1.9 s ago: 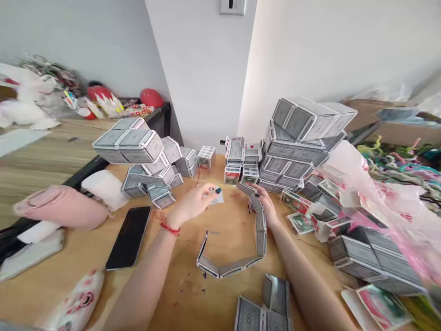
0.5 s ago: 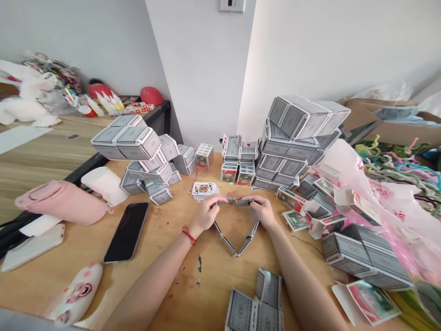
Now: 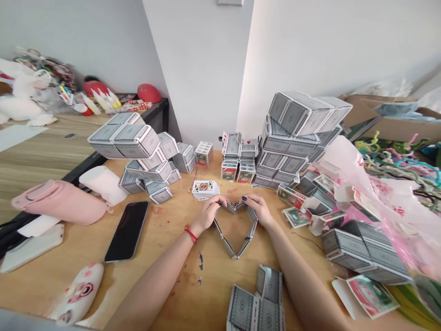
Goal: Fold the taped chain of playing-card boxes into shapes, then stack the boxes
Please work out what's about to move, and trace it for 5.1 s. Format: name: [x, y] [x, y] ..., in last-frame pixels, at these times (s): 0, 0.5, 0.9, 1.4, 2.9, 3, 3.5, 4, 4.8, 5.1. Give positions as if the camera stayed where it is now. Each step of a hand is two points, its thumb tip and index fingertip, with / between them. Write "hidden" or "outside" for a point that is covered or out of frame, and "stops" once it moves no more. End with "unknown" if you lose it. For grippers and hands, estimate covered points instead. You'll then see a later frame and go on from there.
chain of linked grey playing cards: [236, 230] [235, 230] [234, 229] [233, 230] [233, 228] [233, 228] [227, 225] [228, 224] [231, 226] [231, 227]
single face playing card: [204, 187] [204, 187] [204, 187] [204, 187] [238, 187] [238, 186] [236, 187] [235, 193] stops
left hand: [219, 206]/[226, 209] [218, 215]/[227, 208] [215, 213]/[223, 206] [212, 199]/[218, 197] [237, 194]/[240, 183] [228, 196]/[231, 178] [208, 197]/[215, 193] [209, 197]/[217, 193] [215, 199]/[221, 193] [216, 198]/[222, 193]
right hand: [244, 200]/[240, 205] [242, 201]/[241, 205] [244, 199]/[241, 204] [244, 197]/[242, 201] [244, 192]/[246, 195] [245, 191]/[247, 194] [245, 190]/[245, 192] [243, 194]/[240, 194] [242, 196]/[238, 196] [241, 197]/[237, 197]

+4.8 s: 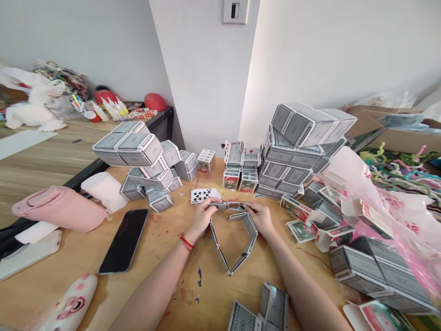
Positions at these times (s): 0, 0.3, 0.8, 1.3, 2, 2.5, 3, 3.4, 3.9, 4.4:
chain of linked grey playing cards: [232, 239] [233, 239] [234, 241] [237, 242] [232, 252] [233, 254] [224, 252] [226, 265] [227, 267] [229, 269]
left hand: [216, 208]/[222, 203] [218, 208]/[224, 203] [222, 209]/[231, 206] [223, 209]/[229, 207] [222, 209]/[224, 210] [223, 211]/[226, 197] [223, 212]/[232, 207] [223, 216]/[231, 204] [219, 211]/[219, 196] [217, 214]/[225, 201]
right hand: [244, 206]/[240, 206] [243, 207]/[239, 208] [241, 207]/[235, 207] [243, 203]/[246, 204] [232, 211]/[226, 203] [232, 210]/[222, 209] [235, 209]/[232, 209] [238, 210]/[238, 215] [244, 227]/[248, 223] [261, 259]/[254, 261]

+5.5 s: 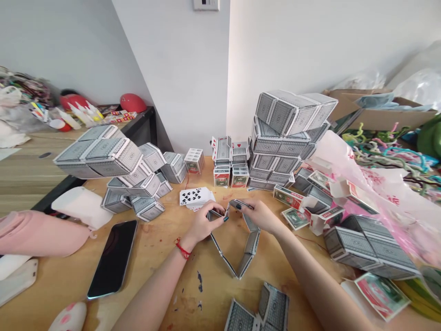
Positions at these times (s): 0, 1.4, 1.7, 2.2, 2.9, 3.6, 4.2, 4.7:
chain of linked grey playing cards: [236, 243] [236, 233] [235, 231] [237, 236] [239, 239] [238, 250] [237, 252] [233, 240]
left hand: [224, 218]/[224, 214] [221, 215]/[223, 213] [220, 213]/[222, 212] [224, 217]/[225, 217] [225, 219]/[226, 220] [227, 223]/[223, 224] [227, 223]/[223, 224] [225, 218]/[225, 203]
right hand: [238, 206]/[230, 207] [243, 203]/[240, 209] [244, 203]/[241, 209] [242, 206]/[237, 209] [241, 209]/[236, 212] [237, 213]/[234, 220] [235, 217]/[233, 222] [237, 211]/[234, 209]

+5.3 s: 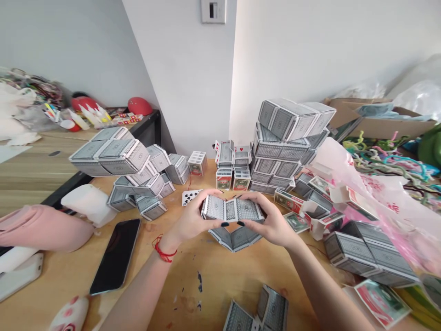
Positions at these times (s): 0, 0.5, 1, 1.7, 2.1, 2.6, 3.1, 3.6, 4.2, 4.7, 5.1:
left hand: [225, 222]/[222, 195] [224, 226]/[222, 201] [224, 228]/[223, 202] [224, 228]/[219, 205] [223, 227]/[218, 205] [224, 228]/[217, 208] [224, 228]/[217, 208] [224, 226]/[215, 207] [219, 221]/[209, 202] stops
right hand: [242, 222]/[241, 201] [242, 225]/[241, 205] [245, 229]/[243, 208] [244, 229]/[243, 205] [242, 228]/[243, 206] [242, 229]/[244, 208] [243, 231]/[244, 211] [242, 229]/[244, 208] [246, 223]/[248, 203] stops

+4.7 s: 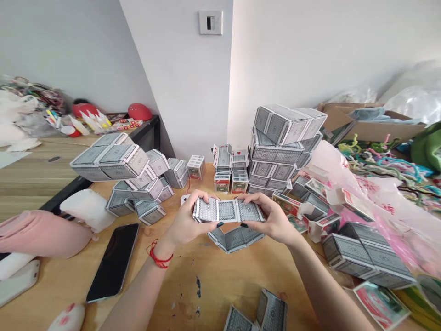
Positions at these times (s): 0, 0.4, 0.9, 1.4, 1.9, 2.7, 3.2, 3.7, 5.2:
chain of linked grey playing cards: [231, 222] [231, 223] [231, 224] [230, 225] [229, 225] [231, 226] [230, 227] [232, 236] [231, 236]
left hand: [217, 224]/[207, 205] [218, 225]/[208, 207] [221, 227]/[211, 208] [222, 226]/[211, 207] [222, 227]/[211, 207] [225, 228]/[213, 209] [223, 215]/[209, 202] [219, 216]/[220, 216] [216, 212]/[220, 212]
right hand: [244, 225]/[246, 205] [244, 226]/[244, 206] [241, 229]/[242, 209] [240, 228]/[241, 209] [237, 228]/[239, 211] [238, 230]/[240, 212] [238, 224]/[235, 201] [241, 211]/[242, 208] [243, 214]/[241, 210]

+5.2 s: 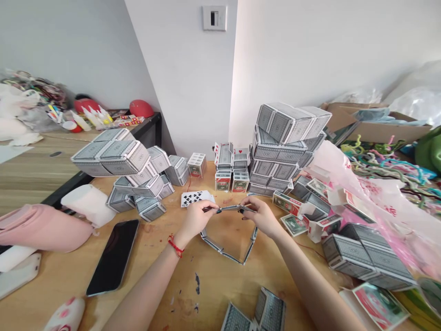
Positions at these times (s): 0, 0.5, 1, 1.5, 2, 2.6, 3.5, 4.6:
left hand: [216, 210]/[220, 211] [219, 214]/[221, 213] [222, 224]/[232, 214] [220, 224]/[234, 214] [224, 227]/[233, 223] [211, 204]/[211, 213] [221, 213]/[225, 210] [210, 200]/[218, 200]
right hand: [243, 213]/[241, 208] [243, 215]/[239, 209] [252, 211]/[245, 204] [253, 212]/[245, 204] [250, 217]/[241, 211] [242, 210]/[237, 210] [246, 207]/[242, 204] [242, 206]/[232, 199]

